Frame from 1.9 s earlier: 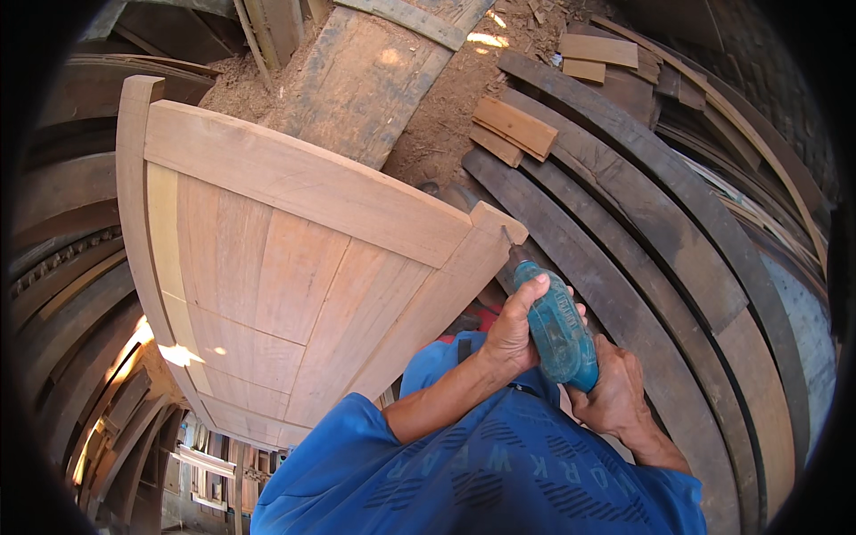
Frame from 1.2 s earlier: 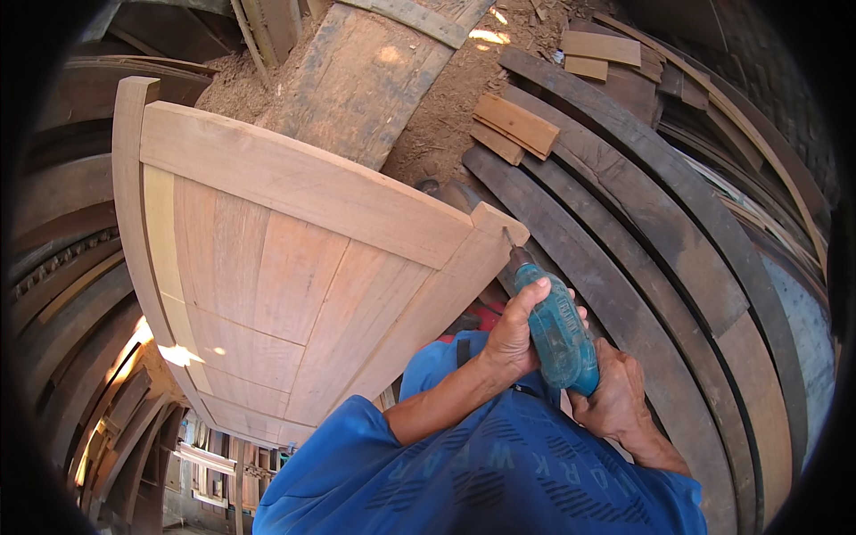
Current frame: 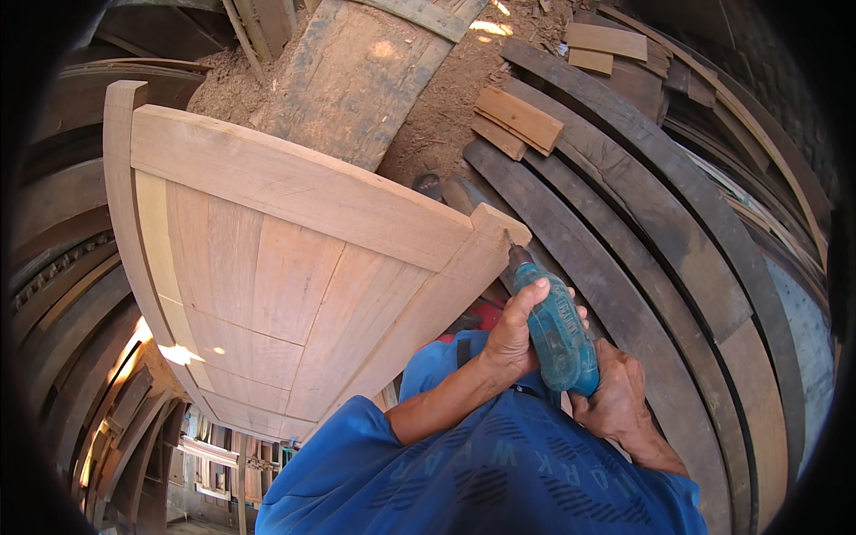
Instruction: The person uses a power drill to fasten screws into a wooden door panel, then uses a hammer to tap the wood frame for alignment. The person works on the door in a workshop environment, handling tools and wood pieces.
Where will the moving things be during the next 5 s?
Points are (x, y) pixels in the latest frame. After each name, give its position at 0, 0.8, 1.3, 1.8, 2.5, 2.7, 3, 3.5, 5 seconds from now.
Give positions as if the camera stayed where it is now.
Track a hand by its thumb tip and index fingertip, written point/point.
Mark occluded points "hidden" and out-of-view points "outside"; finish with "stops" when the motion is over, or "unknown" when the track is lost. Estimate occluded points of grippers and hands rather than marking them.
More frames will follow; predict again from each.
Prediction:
teal power drill: (558, 330) (554, 323) (543, 300) (551, 305) (591, 396) (551, 401) (519, 414) (502, 453) (420, 462)
left hand: (540, 280)/(572, 292) (537, 273)/(567, 285) (521, 255)/(559, 266) (518, 242)/(554, 245) (584, 331)/(597, 323) (560, 348)/(563, 328) (532, 378)/(526, 346) (510, 435)/(518, 417) (414, 437)/(425, 430)
right hand: (577, 384)/(592, 366) (577, 380)/(592, 358) (575, 354)/(586, 330) (591, 330)/(597, 308) (598, 426)/(607, 398) (537, 409)/(552, 381) (504, 394)/(520, 363) (485, 416)/(499, 401) (419, 448)/(422, 423)

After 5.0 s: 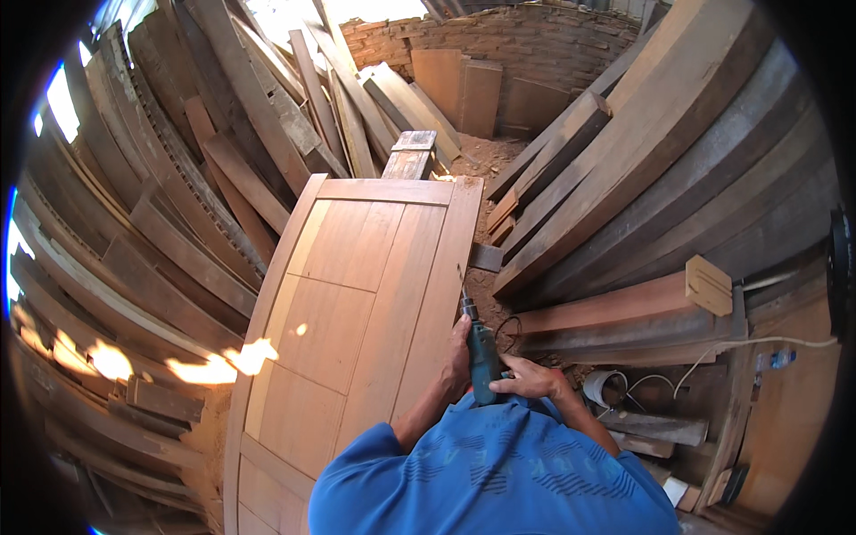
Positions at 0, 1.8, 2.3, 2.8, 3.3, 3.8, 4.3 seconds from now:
teal power drill: (483, 360) (569, 449) (572, 452) (560, 423) (566, 417) stops
left hand: (465, 317)/(481, 325) (574, 426)/(572, 432) (489, 497)/(476, 489) (477, 493)/(462, 484) (482, 488)/(469, 480) (489, 462)/(476, 446) (434, 505)/(403, 497)
right hand: (492, 389)/(491, 363) (543, 463)/(553, 453) (562, 464)/(573, 461) (560, 434)/(568, 428) (542, 433)/(545, 426) (504, 456)/(487, 431) outside

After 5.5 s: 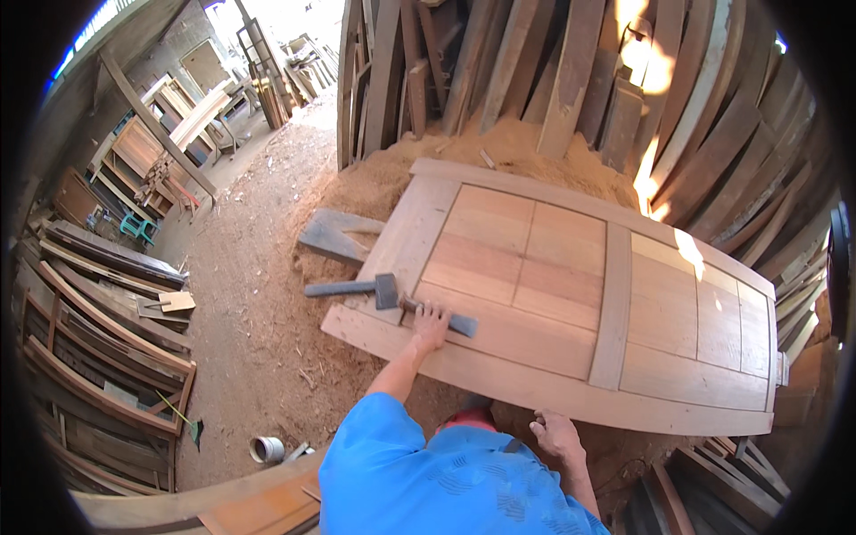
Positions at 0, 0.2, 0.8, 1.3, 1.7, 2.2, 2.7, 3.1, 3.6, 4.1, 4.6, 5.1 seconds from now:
wide chisel with worn handle: (445, 318) (426, 309) (515, 309) (548, 324) (564, 334) (601, 369) (614, 378) (618, 445) (617, 503) (671, 467) (667, 388) (662, 385)
block-headed hammer: (364, 289) (364, 289) (364, 289) (364, 289) (364, 289) (363, 292) (456, 326) (524, 351) (558, 394) (574, 385) hidden hidden
left hand: (440, 330)/(447, 312) (445, 328)/(449, 315) (535, 319)/(558, 317) (532, 287)/(558, 306) (400, 265)/(397, 258) (364, 295)/(365, 279) (451, 321)/(446, 318) (512, 340)/(512, 324) (550, 368)/(555, 352) (643, 454)/(637, 458) (648, 392)/(642, 377) (662, 413)/(682, 395)
right hand: (535, 426)/(541, 416) (510, 400)/(517, 391) (505, 365)/(518, 351) (528, 384)/(537, 379) (526, 379)/(533, 377) (542, 387)/(541, 397) (551, 391)/(550, 393) (558, 435)/(560, 437) (567, 483)/(563, 483) (621, 464)/(626, 458) (614, 518)/(611, 519) (571, 524)/(563, 524)

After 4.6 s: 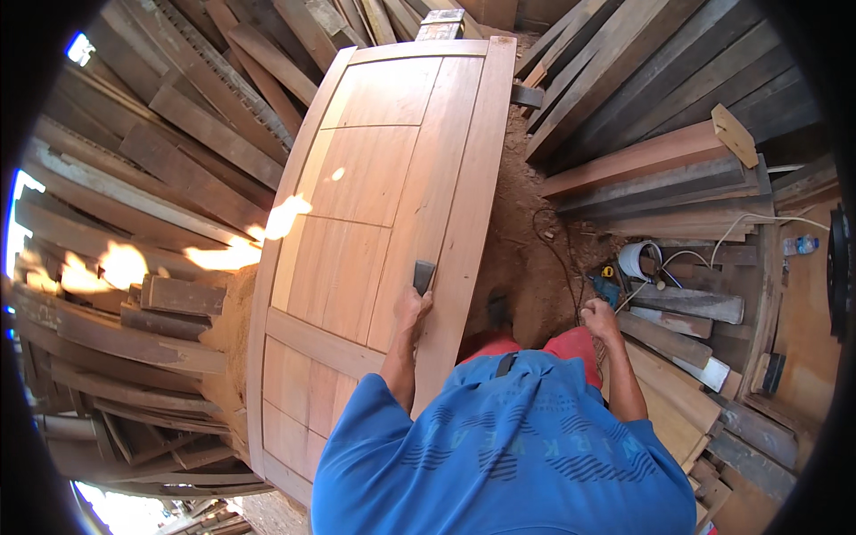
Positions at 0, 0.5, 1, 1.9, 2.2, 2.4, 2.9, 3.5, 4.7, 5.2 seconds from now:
wide chisel with worn handle: (420, 286) (413, 301) (413, 301) (413, 301) (413, 301) (413, 301) (413, 301) (413, 301) (400, 311) (407, 301)
wide chisel with dark handle: hidden hidden (622, 269) (619, 278) (606, 258) (595, 246) (581, 221) (555, 231) (603, 282) hidden
left hand: (429, 292)/(414, 296) (455, 275)/(434, 247) (453, 269)/(448, 228) (462, 260)/(457, 219) (471, 262)/(454, 231) (545, 245)/(526, 225) (563, 206)/(549, 166) (535, 218)/(534, 179) (406, 333)/(380, 327) (413, 322)/(391, 324)
right hand: (586, 310)/(588, 307) (592, 327)/(592, 334) (614, 306)/(619, 308) (615, 294)/(622, 297) (599, 282)/(603, 284) (589, 270)/(597, 261) (590, 252)/(601, 240) (564, 264)/(572, 248) (597, 293)/(603, 295) (582, 300)/(584, 306)

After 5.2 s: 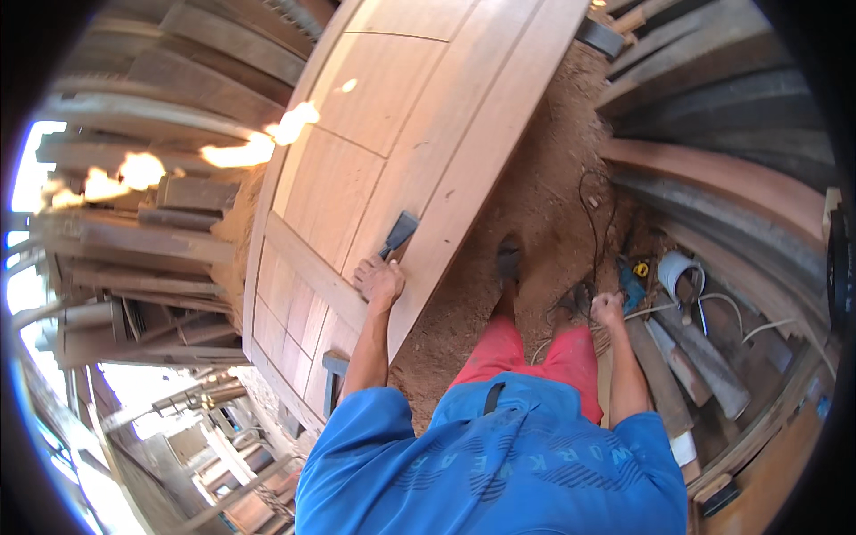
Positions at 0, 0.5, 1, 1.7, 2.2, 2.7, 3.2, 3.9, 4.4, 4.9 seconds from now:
wide chisel with worn handle: (393, 241) (405, 241) (369, 277) (457, 275) (412, 282) (414, 285) (403, 294) (354, 338) (339, 340) (337, 338)
block-headed hammer: (333, 379) (333, 379) (333, 379) (339, 378) (353, 356) (378, 328) stops
left hand: (394, 263)/(374, 259) (402, 261)/(393, 253) (391, 288)/(394, 286) (352, 380)/(343, 368) (366, 359)/(363, 350) (394, 333)/(387, 317) (396, 337)/(382, 322) (404, 339)/(386, 323) stops
right hand: (596, 297)/(596, 304) (563, 291)/(564, 294) (394, 303)/(395, 295) (460, 276)/(465, 284) (426, 292)/(432, 296) (430, 293)/(435, 296) (427, 307)/(431, 306) (393, 364)/(393, 328) (390, 357)/(367, 326) (381, 355)/(366, 323)

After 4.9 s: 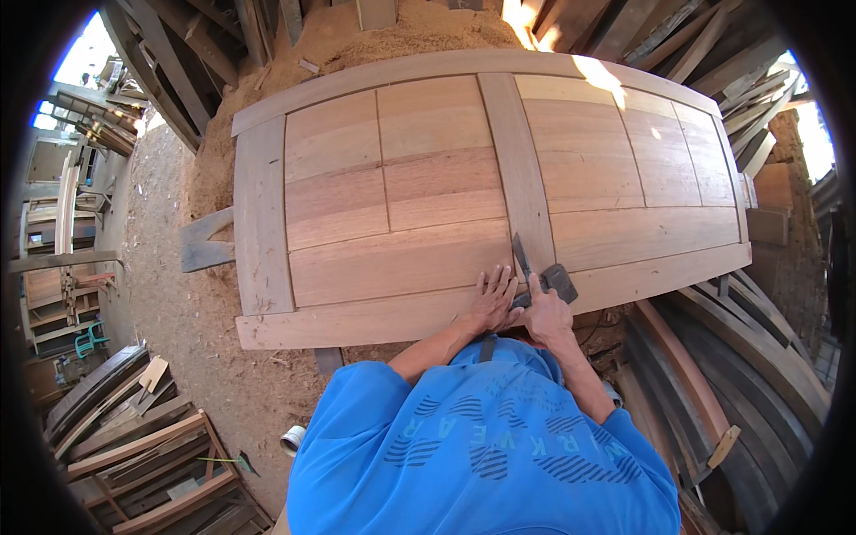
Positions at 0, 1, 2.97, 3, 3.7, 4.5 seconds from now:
wide chisel with worn handle: (524, 266) (545, 255) (611, 228) stops
block-headed hammer: (543, 290) (543, 290) (518, 310) (518, 311) (583, 262) (568, 275)
left hand: (519, 311)/(512, 279) (512, 306)/(507, 274) (446, 240)/(423, 212) (446, 240)/(423, 212) unknown
right hand: (525, 312)/(537, 274) (553, 305)/(561, 269) (513, 301)/(517, 314) (513, 301)/(517, 312) (576, 270)/(585, 266) (564, 282)/(573, 281)

